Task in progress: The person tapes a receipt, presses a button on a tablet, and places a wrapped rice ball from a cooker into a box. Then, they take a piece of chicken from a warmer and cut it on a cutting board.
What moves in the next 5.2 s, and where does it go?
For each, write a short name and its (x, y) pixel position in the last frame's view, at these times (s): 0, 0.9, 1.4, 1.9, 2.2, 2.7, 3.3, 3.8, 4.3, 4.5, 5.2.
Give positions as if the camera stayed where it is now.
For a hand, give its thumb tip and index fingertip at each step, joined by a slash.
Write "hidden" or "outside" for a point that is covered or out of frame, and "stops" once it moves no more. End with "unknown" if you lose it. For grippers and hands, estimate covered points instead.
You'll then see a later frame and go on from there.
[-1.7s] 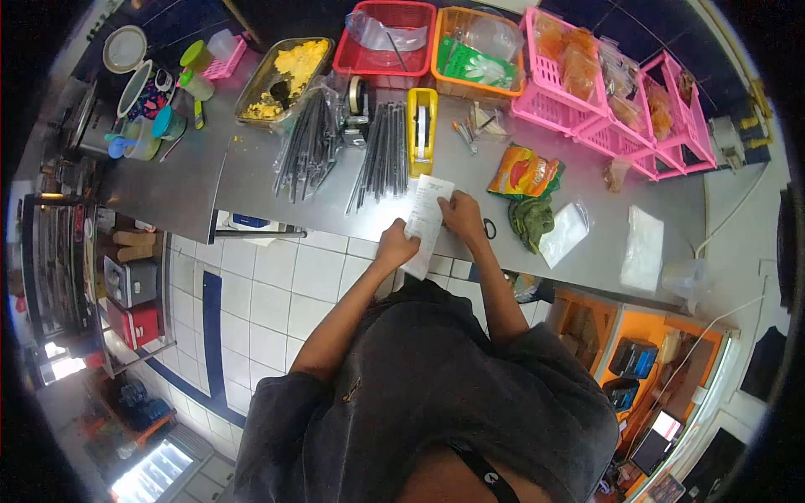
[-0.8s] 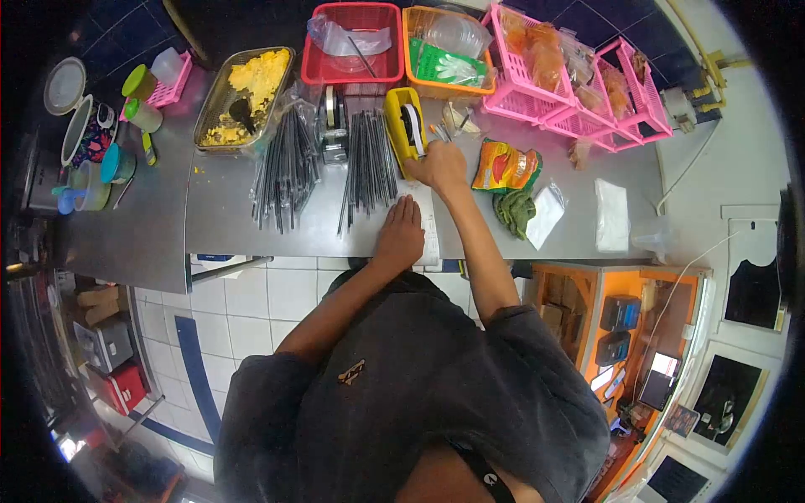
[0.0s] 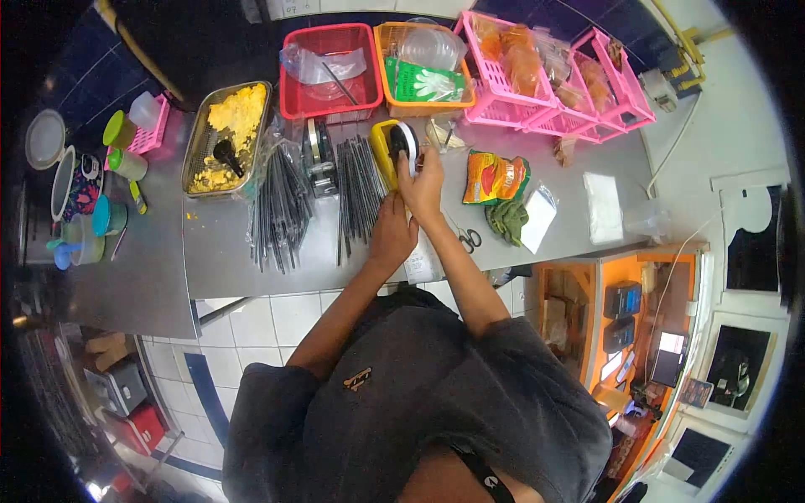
yellow tape dispenser: (389, 153) (402, 168) stops
black tape spool hub: (401, 145) (464, 225) (517, 300) (494, 325) (479, 325) (519, 332) (569, 330) (550, 315) (501, 302) (501, 302) hidden
empty white tape core: (409, 145) (461, 220) (513, 297) (495, 320) (479, 322) (492, 290) hidden hidden hidden hidden hidden
left hand: (414, 213)/(400, 189) (413, 207)/(420, 188) (510, 291)/(510, 283) (496, 312)/(497, 309) (484, 313)/(484, 311) (501, 279)/(498, 276) (574, 312)/(563, 325) (556, 315)/(551, 314) (508, 294)/(502, 296) stops
right hand: (401, 151)/(414, 154) (464, 228)/(466, 219) (522, 304)/(525, 300) (497, 326)/(500, 330) (478, 328)/(478, 328) (521, 321)/(517, 328) (573, 340)/(574, 338) (670, 299)/(670, 301) (662, 315)/(664, 318) (665, 316)/(667, 319) (668, 318)/(669, 322)

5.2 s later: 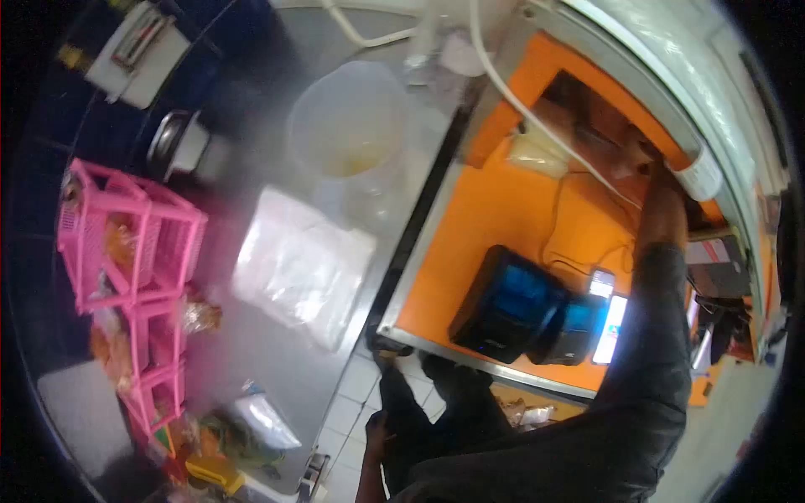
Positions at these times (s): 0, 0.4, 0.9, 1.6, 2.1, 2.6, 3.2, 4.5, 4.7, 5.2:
black tape spool hub: hidden hidden hidden hidden (349, 451) outside outside outside outside outside
roll of clear yellowish tape: hidden hidden hidden hidden (388, 443) outside outside outside outside outside
left hand: (385, 412)/(386, 410) (389, 414)/(391, 411) (390, 413)/(391, 410) (394, 407)/(397, 407) (351, 473)/(340, 424) outside outside outside outside outside
right hand: (648, 117)/(654, 116) (649, 118)/(655, 119) (648, 117)/(653, 119) (644, 113)/(649, 116) (413, 457)/(409, 420) outside outside outside outside outside

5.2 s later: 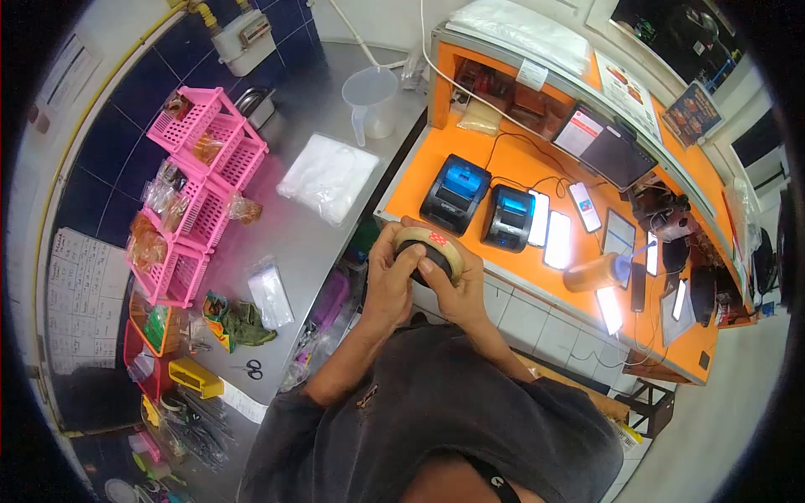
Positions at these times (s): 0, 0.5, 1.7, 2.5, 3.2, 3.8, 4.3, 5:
black tape spool hub: (425, 262) (434, 261) (405, 278) (407, 277) (410, 275) (419, 270) (422, 273) (428, 272)
roll of clear yellowish tape: (430, 251) (438, 250) (406, 270) (406, 274) (410, 273) (418, 269) (421, 271) (427, 273)
left hand: (420, 243)/(418, 237) (420, 243)/(425, 230) (408, 281)/(421, 255) (403, 287)/(411, 259) (405, 281)/(417, 259) (413, 278)/(420, 259) (418, 282)/(424, 262) (422, 282)/(429, 263)
right hand: (418, 259)/(414, 227) (439, 246)/(423, 224) (425, 263)/(424, 255) (430, 272)/(428, 269) (436, 269)/(429, 261) (448, 269)/(440, 258) (445, 278)/(438, 262) (451, 276)/(439, 259)

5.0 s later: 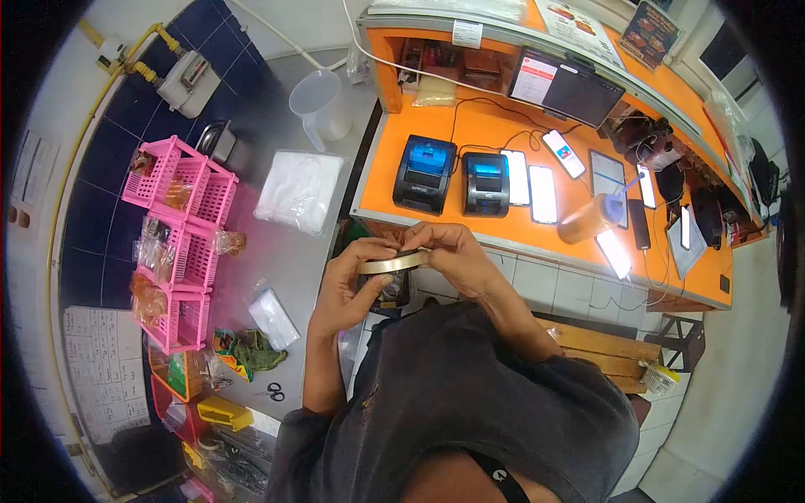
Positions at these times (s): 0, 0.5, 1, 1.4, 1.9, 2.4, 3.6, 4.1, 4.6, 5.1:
black tape spool hub: (394, 262) (393, 241) (375, 251) (312, 301) (227, 407) (211, 430) (218, 417) stops
roll of clear yellowish tape: (392, 263) (393, 252) (382, 262) (323, 307) (239, 404) (213, 425) (217, 417) stops
left hand: (390, 273)/(391, 253) (390, 265)/(391, 244) (373, 277)/(378, 255) (313, 322)/(305, 305) (239, 421)/(221, 414) (212, 429)/(203, 432) (225, 433)/(221, 431) (221, 416)/(221, 414) (202, 415)/(212, 421) (203, 412)/(214, 415)
right hand: (421, 259)/(403, 246) (421, 249)/(419, 234) (405, 253)/(406, 249) (333, 292)/(333, 290) (230, 393)/(229, 390) (197, 425)/(194, 421) (211, 423)/(208, 421) (291, 295)/(290, 289) (217, 411)/(215, 407) (217, 423)/(211, 421)

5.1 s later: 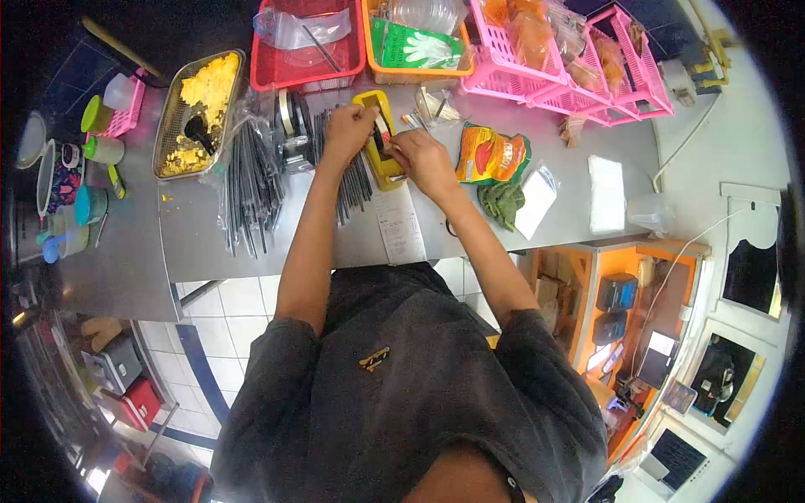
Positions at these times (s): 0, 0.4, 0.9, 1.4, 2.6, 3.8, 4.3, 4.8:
left hand: (376, 105)/(369, 124) (378, 122)/(370, 126) (388, 184)/(384, 171) (389, 184)/(380, 179) (389, 183)/(384, 174) (394, 183)/(393, 171) (527, 283)/(536, 274) (572, 293)/(572, 292)
right hand: (395, 151)/(395, 140) (397, 152)/(392, 144) (397, 165)/(401, 160) (403, 196)/(406, 189) (398, 185)/(399, 184) (441, 198)/(446, 197) (526, 277)/(521, 277) (579, 304)/(577, 298)

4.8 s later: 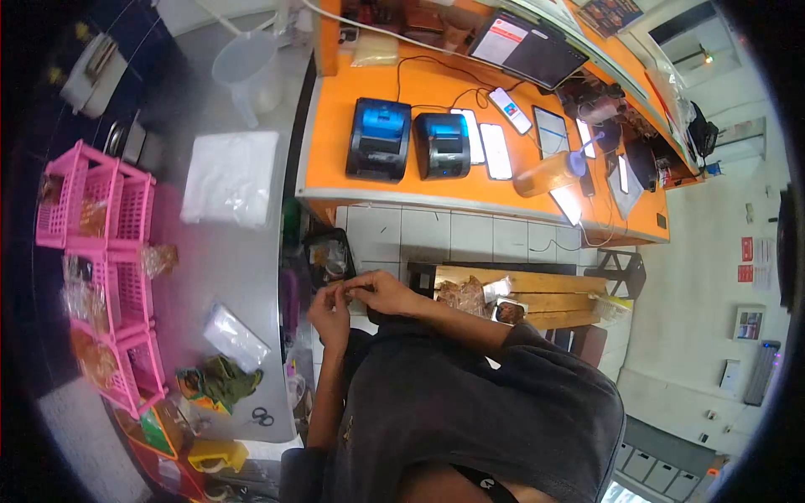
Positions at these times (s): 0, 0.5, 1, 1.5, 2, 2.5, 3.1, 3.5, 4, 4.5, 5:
left hand: (339, 285)/(338, 284) (322, 258)/(326, 261) (335, 286)/(334, 287) (335, 306)/(335, 306) (372, 222)/(376, 224) (505, 357)/(505, 355) outside outside outside outside outside
right hand: (351, 287)/(345, 283) (493, 64)/(497, 57) (501, 64)/(507, 55) (499, 72)/(503, 64) (358, 265)/(354, 267) (332, 409)/(337, 411) outside outside outside outside outside

